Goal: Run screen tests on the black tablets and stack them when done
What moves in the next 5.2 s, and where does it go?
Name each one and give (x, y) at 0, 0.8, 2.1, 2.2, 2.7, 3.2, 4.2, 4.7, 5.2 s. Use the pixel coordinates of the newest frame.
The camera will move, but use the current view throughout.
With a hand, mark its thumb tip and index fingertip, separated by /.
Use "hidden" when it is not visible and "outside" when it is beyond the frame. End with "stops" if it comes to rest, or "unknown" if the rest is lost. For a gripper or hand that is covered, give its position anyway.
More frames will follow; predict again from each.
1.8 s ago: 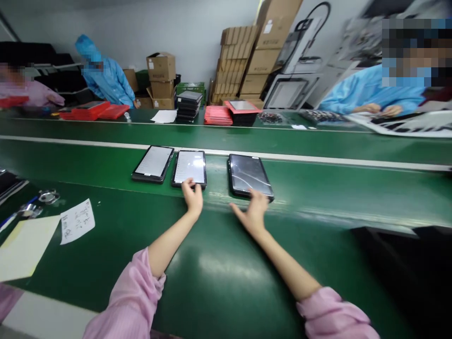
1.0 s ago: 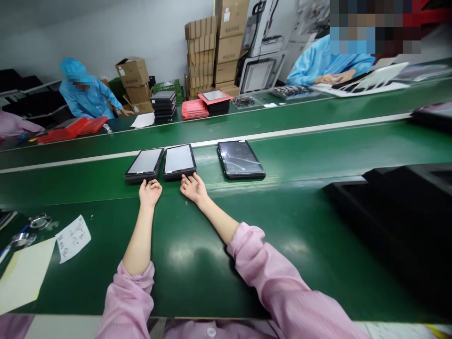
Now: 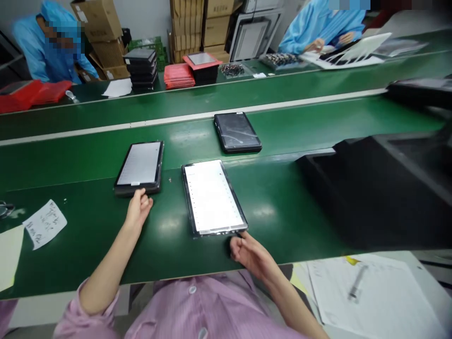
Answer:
black tablet with white label: (140, 167) (161, 204) (165, 207) stops
left hand: (145, 187)/(138, 199) (131, 184)/(132, 178) (143, 213)/(131, 174) (145, 208)/(130, 172) (148, 202)/(132, 174) (144, 180)/(142, 167) (177, 188)/(172, 192) (174, 168)/(168, 166) (180, 161)/(176, 172)
right hand: (239, 238)/(234, 235) (207, 228)/(199, 213) (225, 220)/(209, 207) (231, 214)/(212, 201) (223, 213)/(206, 201) (237, 179)/(221, 167) (238, 168)/(221, 172) (234, 169)/(220, 169) (235, 166)/(225, 163)

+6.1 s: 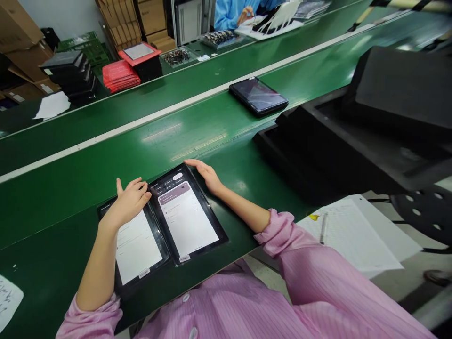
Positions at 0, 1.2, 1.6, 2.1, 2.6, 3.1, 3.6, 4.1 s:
left hand: (150, 191)/(152, 193) (134, 190)/(137, 177) (138, 204)/(140, 189) (135, 199)/(136, 184) (145, 233)/(142, 186) (145, 225)/(151, 209) (142, 226)/(150, 205) (141, 225)/(149, 204)
right hand: (196, 164)/(183, 164) (190, 182)/(179, 175) (189, 199)/(181, 164) (191, 182)/(190, 161) (193, 197)/(190, 167) (196, 191)/(199, 182) stops

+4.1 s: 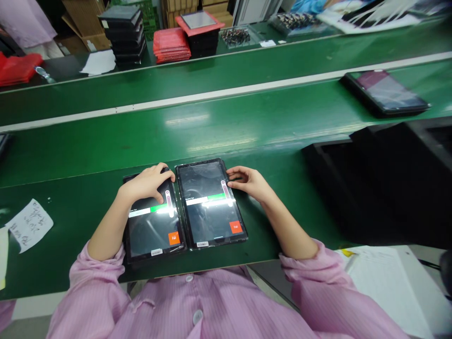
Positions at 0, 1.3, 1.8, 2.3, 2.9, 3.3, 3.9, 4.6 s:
left hand: (160, 200)/(172, 183) (161, 193)/(168, 164) (157, 181)/(162, 171) (161, 180)/(162, 172) (159, 180)/(162, 171) (144, 184)/(147, 170) (131, 240)/(120, 215) (177, 188)/(173, 174)
right hand: (225, 185)/(227, 174) (226, 185)/(227, 174) (225, 185)/(226, 174) (225, 185)/(226, 174) (226, 185)/(226, 174) (225, 185)/(226, 173) (212, 226)/(205, 214) (224, 174)/(222, 166)

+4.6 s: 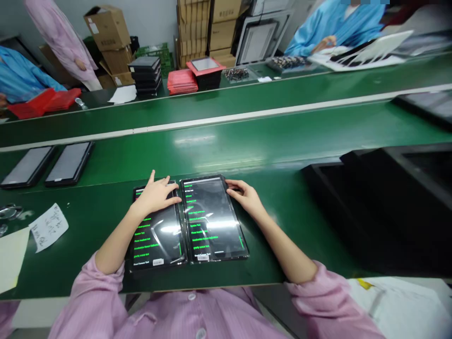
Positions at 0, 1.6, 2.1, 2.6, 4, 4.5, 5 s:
black tablet with white label: (157, 224) (158, 210) (151, 142) (197, 141) stops
black tablet with white label: (213, 218) hidden (192, 145) (196, 140) (199, 144) (204, 143) (211, 143)
black tablet with white label: (70, 163) (70, 163) (70, 163) (90, 158) (106, 152) (110, 152) (114, 152)
black tablet with white label: (28, 167) (28, 167) (28, 167) (28, 167) (28, 167) (46, 162) (59, 159)
left hand: (181, 199)/(178, 187) (164, 242)/(158, 227) (159, 169)/(151, 155) (106, 161)/(105, 162) (87, 164)/(95, 164) unknown

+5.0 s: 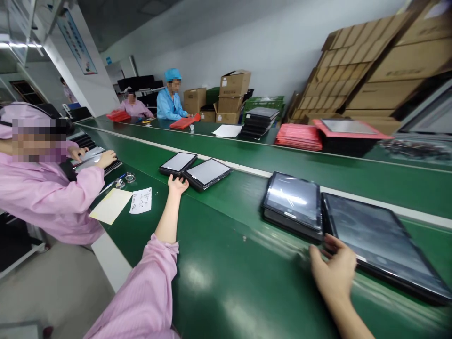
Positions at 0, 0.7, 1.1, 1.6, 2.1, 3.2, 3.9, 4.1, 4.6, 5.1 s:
black tablet with white label: (378, 243) outside stops
black tablet with white label: (208, 173) (247, 205) (253, 261) (257, 289) (257, 289) (257, 289) (257, 289) (284, 316) outside outside
black tablet with white label: (179, 163) (212, 198) (205, 228) (198, 246) (196, 245) (196, 245) (196, 245) (196, 245) (221, 269) (216, 275)
left hand: (175, 172)/(181, 173) (219, 217)/(225, 217) (203, 281)/(206, 276) (176, 255)/(175, 230) (175, 258)/(177, 245) (180, 252)/(180, 230) (176, 206)/(179, 201) (183, 211)/(188, 207) (252, 230)/(249, 233) (241, 254)/(254, 255)
right hand: (309, 244)/(322, 235) (315, 250)/(320, 239) (321, 283)/(319, 269) (225, 317)/(221, 282) (261, 307)/(251, 291) (255, 300)/(251, 282) (312, 275)/(303, 250) (324, 283)/(319, 258) (353, 300)/(324, 267) (359, 302)/(325, 277)

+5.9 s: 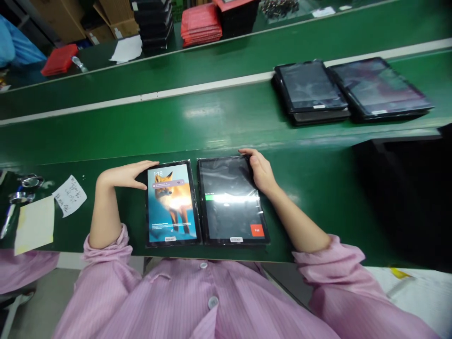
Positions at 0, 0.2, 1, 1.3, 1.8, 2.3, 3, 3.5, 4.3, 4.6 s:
left hand: (151, 189)/(161, 164) (156, 193)/(165, 163) (166, 178)/(165, 164) (158, 207)/(171, 167) (156, 210)/(170, 163) (159, 202)/(168, 160) (182, 198)/(186, 169) (176, 186)/(175, 165) (193, 144)/(187, 161) (191, 146)/(188, 162)
right hand: (252, 156)/(238, 152) (251, 156)/(237, 152) (251, 157)/(238, 152) (250, 156)/(238, 153) (251, 157)/(238, 153) (251, 157)/(237, 152) (252, 157)/(234, 164) (258, 154)/(235, 163) (256, 149)/(246, 161) (258, 147)/(246, 160)

